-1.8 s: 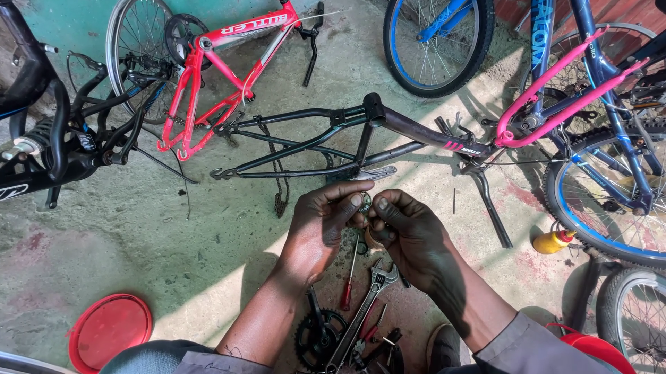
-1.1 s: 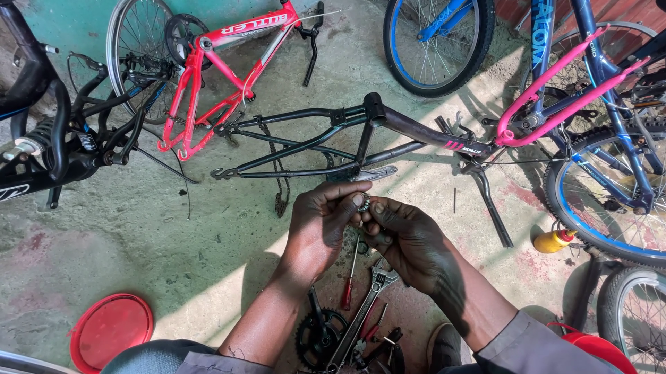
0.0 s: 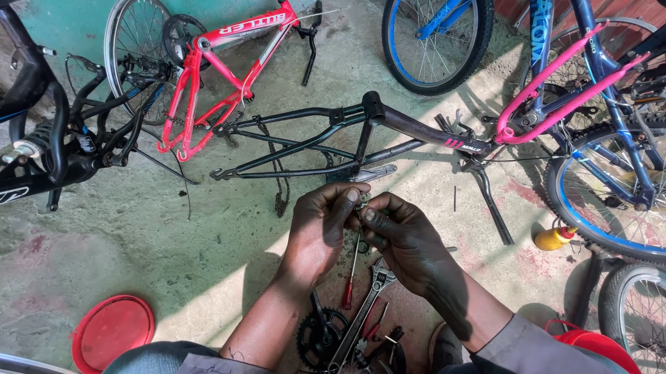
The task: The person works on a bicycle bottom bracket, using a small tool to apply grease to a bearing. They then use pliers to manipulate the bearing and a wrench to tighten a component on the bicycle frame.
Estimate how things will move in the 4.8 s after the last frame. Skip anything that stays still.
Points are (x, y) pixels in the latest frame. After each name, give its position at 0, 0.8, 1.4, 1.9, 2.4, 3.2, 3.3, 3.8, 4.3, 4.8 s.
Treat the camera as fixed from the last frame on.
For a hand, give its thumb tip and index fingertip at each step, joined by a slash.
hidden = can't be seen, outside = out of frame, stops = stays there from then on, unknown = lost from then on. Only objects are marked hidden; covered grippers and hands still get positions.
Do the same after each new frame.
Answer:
right hand: (365, 209)/(367, 210) (382, 198)/(376, 197) (373, 204)/(362, 205) (369, 208)/(360, 206) (368, 205)/(367, 209) (375, 208)/(370, 199) (377, 204)/(371, 199) (370, 206)/(361, 204) (371, 209)/(360, 205) (368, 207)/(365, 210)

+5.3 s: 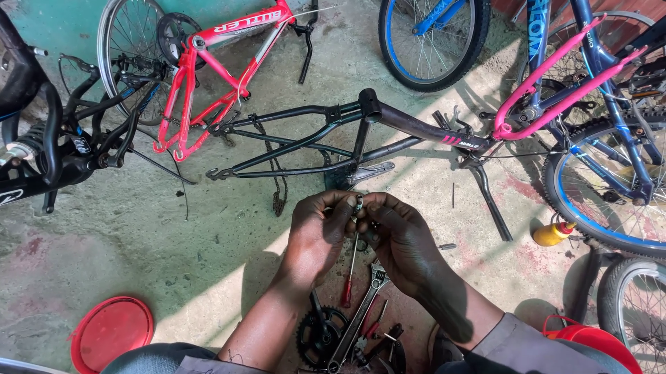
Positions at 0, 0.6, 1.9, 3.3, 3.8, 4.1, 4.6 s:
right hand: (368, 203)/(363, 201) (375, 222)/(370, 203) (370, 205)/(361, 202) (364, 208)/(362, 210) (363, 203)/(364, 206) (362, 205)/(362, 207) (357, 207)/(360, 207)

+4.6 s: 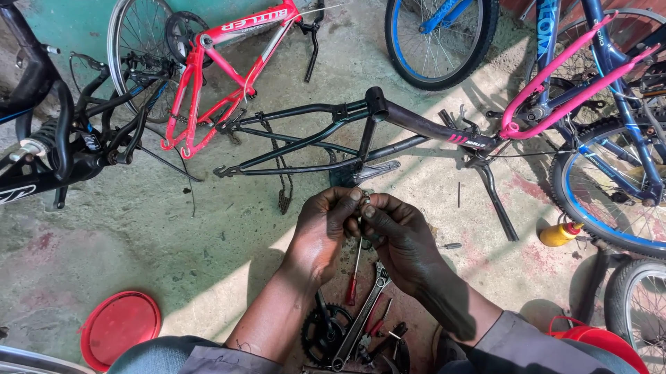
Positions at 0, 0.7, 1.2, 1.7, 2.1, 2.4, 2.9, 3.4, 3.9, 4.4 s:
left hand: (360, 190)/(363, 200) (349, 190)/(356, 183) (352, 192)/(361, 184) (354, 192)/(361, 184) (359, 193)/(364, 187) (360, 195)/(364, 189) (362, 194)/(364, 194) (358, 192)/(362, 201) (359, 194)/(361, 198) (367, 190)/(364, 194)
right hand: (360, 206)/(362, 206) (378, 211)/(374, 199) (380, 199)/(366, 190) (373, 205)/(365, 194) (375, 202)/(367, 201) (377, 201)/(368, 203) (373, 201)/(369, 202) stops

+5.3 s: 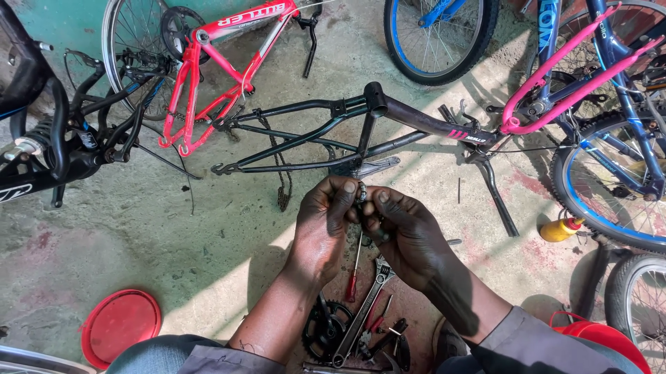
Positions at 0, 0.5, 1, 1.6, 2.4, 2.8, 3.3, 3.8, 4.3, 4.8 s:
left hand: (355, 182)/(360, 191) (360, 186)/(361, 189) (362, 189)/(363, 187) (366, 190)/(369, 194) (352, 191)/(361, 188) (355, 192)/(360, 181) (361, 195)/(367, 183) (361, 194)/(368, 183) (361, 196)/(366, 181) (363, 194)/(368, 177)
right hand: (375, 191)/(364, 193) (365, 199)/(365, 199) (373, 193)/(367, 194) (372, 196)/(371, 197) (388, 206)/(388, 194) (385, 189)/(382, 193) (381, 198)/(371, 193) (376, 199)/(366, 198) (375, 201)/(367, 201) (370, 198)/(370, 202)

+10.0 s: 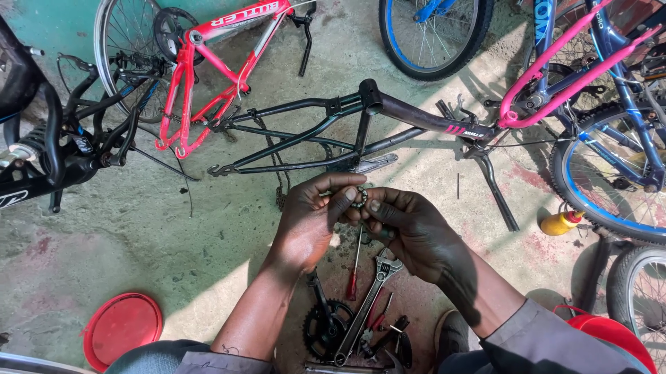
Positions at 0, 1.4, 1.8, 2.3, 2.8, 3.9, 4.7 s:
small metal caged ball bearing ring: (358, 196) (362, 197) (360, 201) (354, 198) (330, 192) (342, 200) (347, 196)
left hand: (353, 190)/(363, 180) (357, 194)/(362, 189) (354, 195)/(359, 196) (348, 190)/(352, 192) (324, 185)/(329, 192) (335, 198)/(341, 202) (341, 195)/(343, 206)
right hand: (365, 199)/(362, 204) (371, 198)/(368, 203) (368, 199)/(366, 202) (366, 193)/(365, 199) (396, 193)/(385, 186) (348, 229)/(337, 221) (352, 228)/(338, 217)

